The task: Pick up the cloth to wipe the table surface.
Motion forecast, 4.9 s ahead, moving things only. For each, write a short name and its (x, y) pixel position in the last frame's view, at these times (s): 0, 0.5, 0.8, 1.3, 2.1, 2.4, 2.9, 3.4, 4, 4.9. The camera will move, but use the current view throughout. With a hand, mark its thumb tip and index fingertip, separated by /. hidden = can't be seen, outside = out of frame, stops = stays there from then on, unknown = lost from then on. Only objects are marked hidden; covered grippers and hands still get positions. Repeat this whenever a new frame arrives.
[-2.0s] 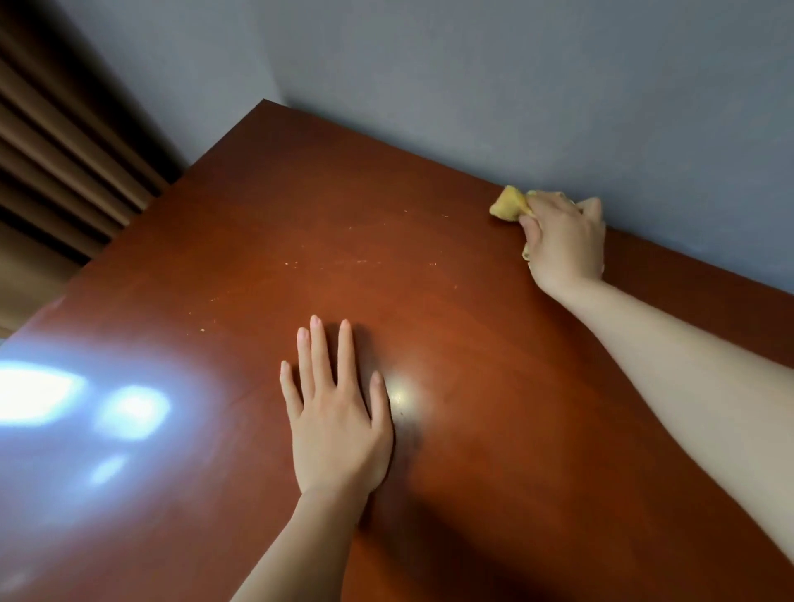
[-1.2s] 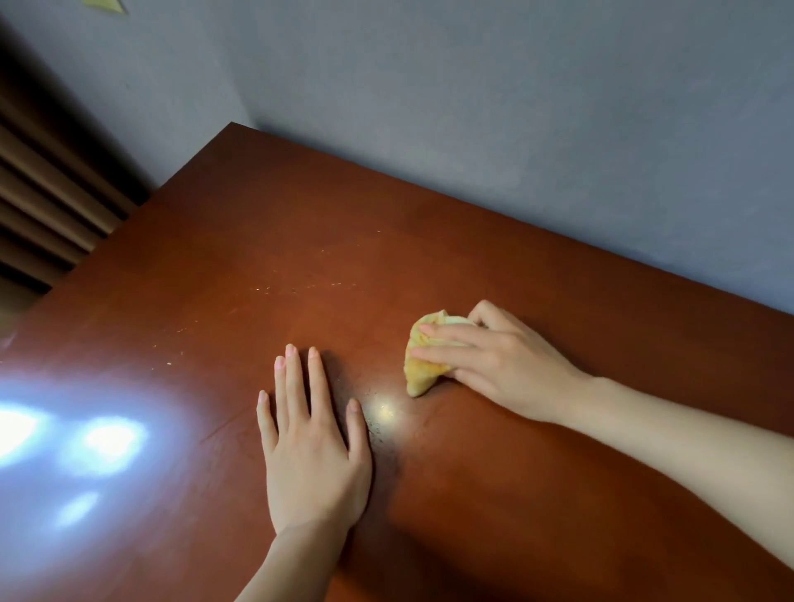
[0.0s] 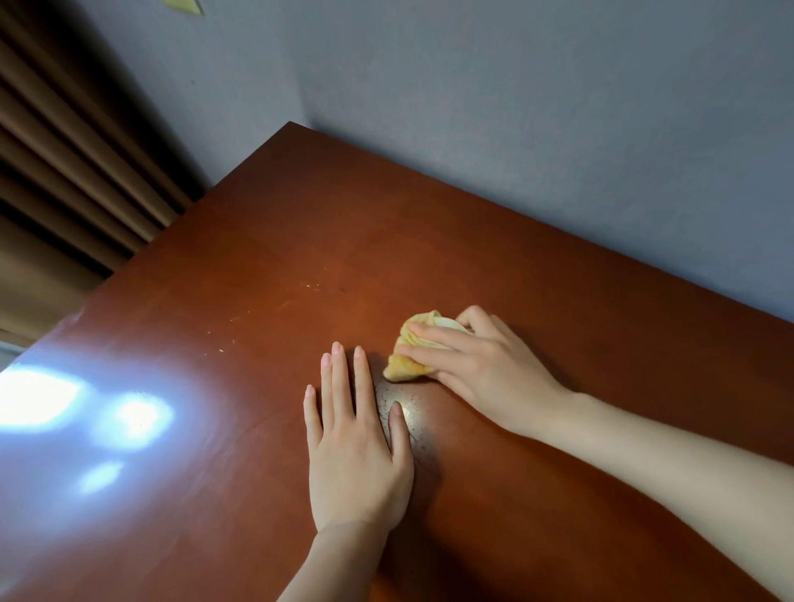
yellow cleaning cloth: (419, 340) (496, 231) (449, 215) (460, 384) (541, 238) (464, 254) (455, 410) (581, 340) (387, 415) outside
left hand: (394, 403)/(357, 345) (396, 402)/(363, 344) (394, 403)/(358, 342) (388, 404)/(359, 343) (391, 406)/(361, 343) (393, 402)/(362, 342) (407, 402)/(358, 341) (410, 400)/(348, 340) outside outside
right hand: (432, 378)/(403, 352) (502, 234)/(485, 216) (456, 215)/(443, 206) (481, 427)/(446, 402) (546, 241)/(536, 224) (468, 264)/(450, 246) (469, 453)/(442, 429) (598, 367)/(573, 337) (392, 432)/(374, 400) outside

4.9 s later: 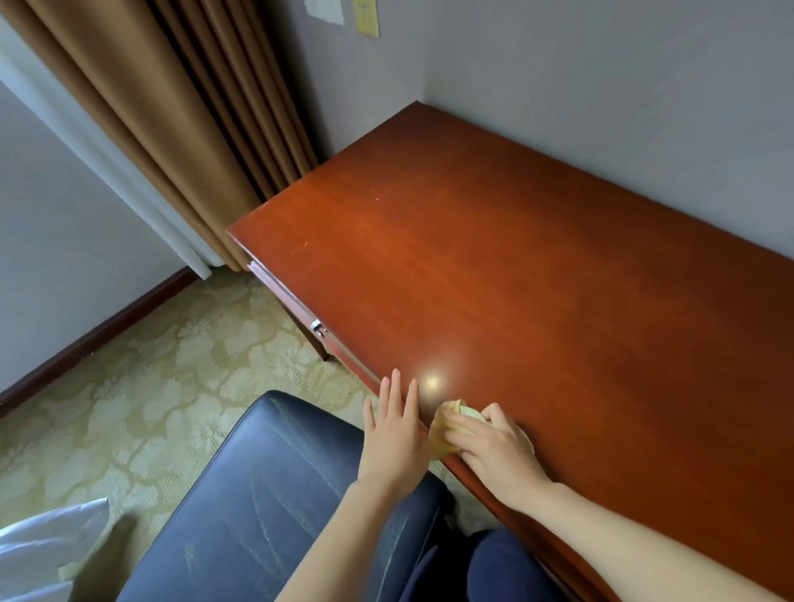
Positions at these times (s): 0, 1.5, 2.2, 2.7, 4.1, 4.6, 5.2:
yellow cleaning cloth: (450, 423) (651, 285) (448, 193) (390, 161) (394, 174) (341, 198) (278, 254)
left hand: (423, 419)/(414, 368) (589, 282)/(605, 255) (395, 190)/(404, 183) (340, 183)/(344, 161) (306, 216)/(307, 180) (290, 213)/(304, 177) (248, 237)/(289, 187)
right hand: (461, 456)/(433, 437) (657, 294)/(652, 276) (448, 206)/(450, 191) (390, 177)/(390, 160) (394, 179)/(392, 172) (333, 205)/(337, 195) (266, 271)/(274, 255)

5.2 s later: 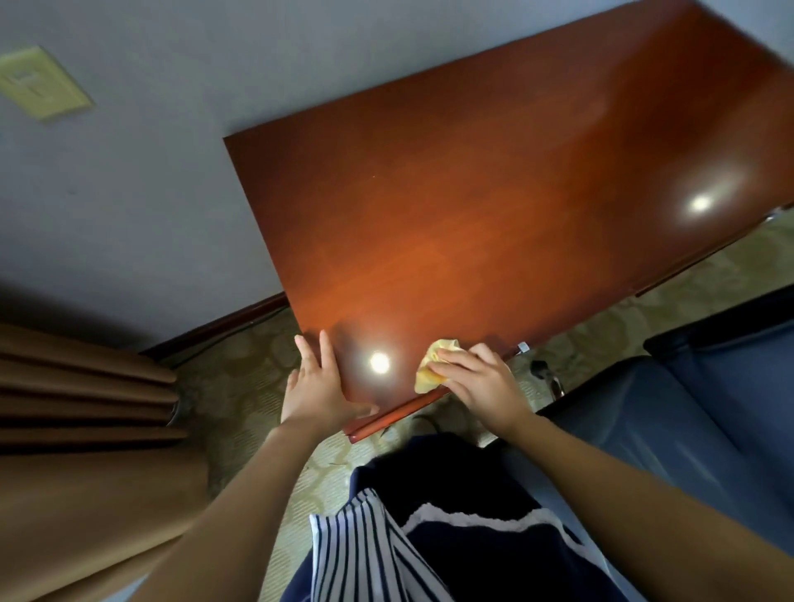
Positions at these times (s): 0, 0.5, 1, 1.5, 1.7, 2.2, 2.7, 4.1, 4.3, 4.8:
yellow cleaning cloth: (437, 362) (555, 265) (465, 267) (436, 350) (472, 319) (467, 264) (393, 333) (346, 377) (398, 375) (536, 270)
left hand: (380, 405)/(320, 324) (384, 414)/(325, 325) (388, 410)/(330, 323) (387, 412)/(333, 327) (387, 411)/(338, 323) (374, 412)/(339, 321) (360, 420)/(339, 323) (310, 398)/(308, 346) (358, 384)/(338, 325) (394, 406)/(374, 310)
right hand: (455, 384)/(441, 366) (570, 269)/(566, 260) (462, 283)/(452, 266) (458, 378)/(430, 360) (491, 335)/(465, 319) (476, 269)/(467, 255) (407, 350)/(384, 336) (366, 388)/(341, 394) (426, 386)/(392, 390) (553, 278)/(538, 261)

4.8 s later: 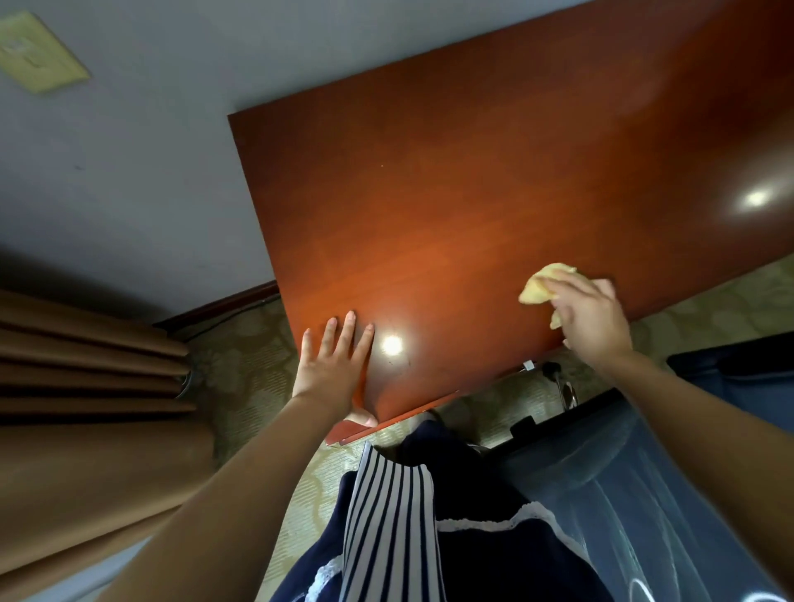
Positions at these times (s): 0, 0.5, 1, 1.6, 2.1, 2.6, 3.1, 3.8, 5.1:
yellow cleaning cloth: (547, 284) (451, 299) (466, 367) (526, 246) (407, 218) (407, 297) (423, 183) (355, 229) (352, 270)
left hand: (378, 419)/(366, 316) (378, 418)/(368, 317) (378, 419)/(368, 317) (380, 395)/(366, 313) (350, 356)/(316, 280) (348, 319)/(305, 238) (350, 318)/(308, 232) stops
right hand: (565, 295)/(551, 275) (453, 311)/(443, 286) (503, 389)/(471, 374) (538, 252)/(524, 237) (414, 236)/(395, 215) (432, 298)/(406, 310) (442, 190)/(412, 181) (370, 242)/(342, 242) (368, 290)/(342, 289)

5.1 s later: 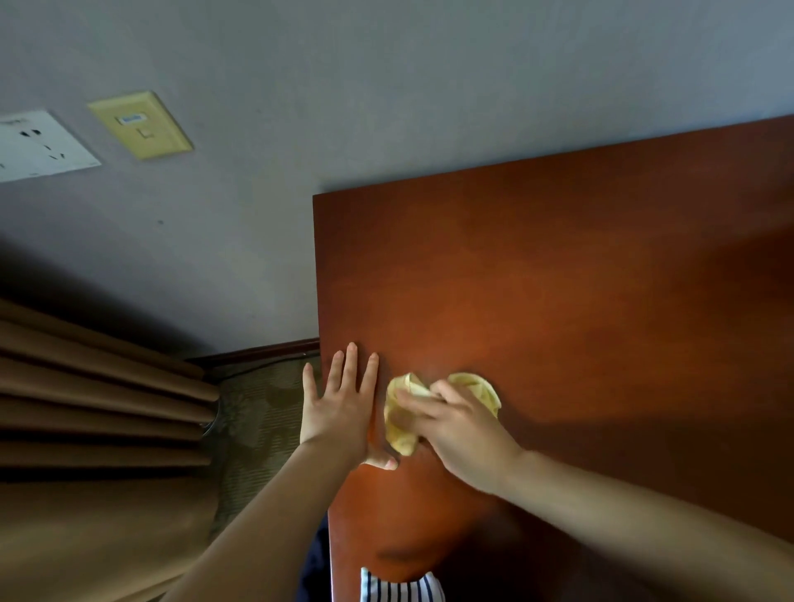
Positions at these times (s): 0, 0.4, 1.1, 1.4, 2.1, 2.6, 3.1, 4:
yellow cleaning cloth: (411, 407) (513, 444) (588, 335) (498, 398) (619, 351) (516, 364) (455, 540) (347, 493)
left hand: (395, 458)/(372, 345) (434, 471)/(417, 358) (444, 479)/(424, 364) (442, 476)/(424, 363) (442, 479)/(423, 364) (445, 476)/(424, 368) (404, 531)/(372, 421) (320, 590)/(299, 531)
right hand: (425, 437)/(394, 431) (541, 479)/(502, 466) (572, 354)/(569, 328) (492, 436)/(476, 410) (642, 370)/(618, 342) (524, 380)/(507, 357) (468, 563)/(436, 555) (356, 513)/(335, 503)

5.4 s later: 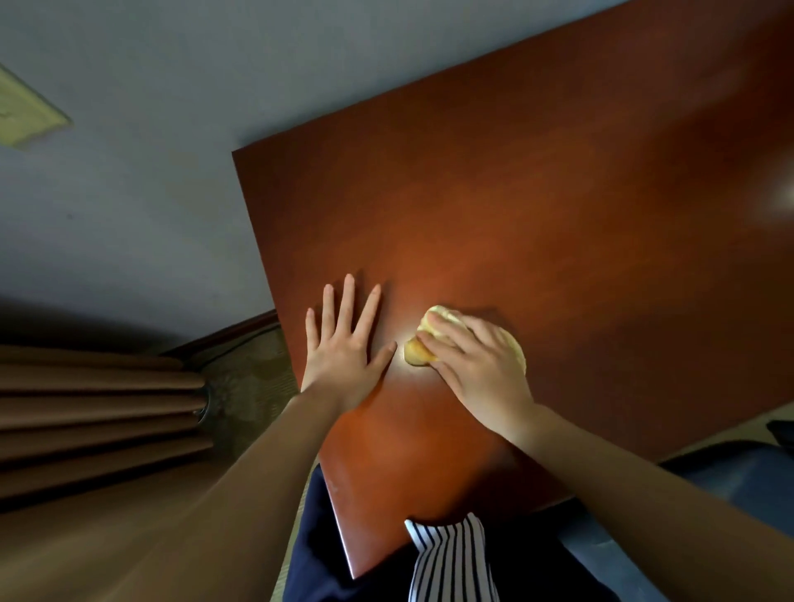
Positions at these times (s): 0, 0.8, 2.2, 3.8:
yellow cleaning cloth: (434, 335) (461, 333) (473, 298) (425, 238)
left hand: (391, 337)/(372, 281) (448, 361)/(442, 295) (425, 389)/(411, 286) (378, 341)/(323, 251)
right hand: (440, 359)/(430, 336) (463, 362)/(449, 341) (490, 322)/(465, 304) (445, 254)/(418, 243)

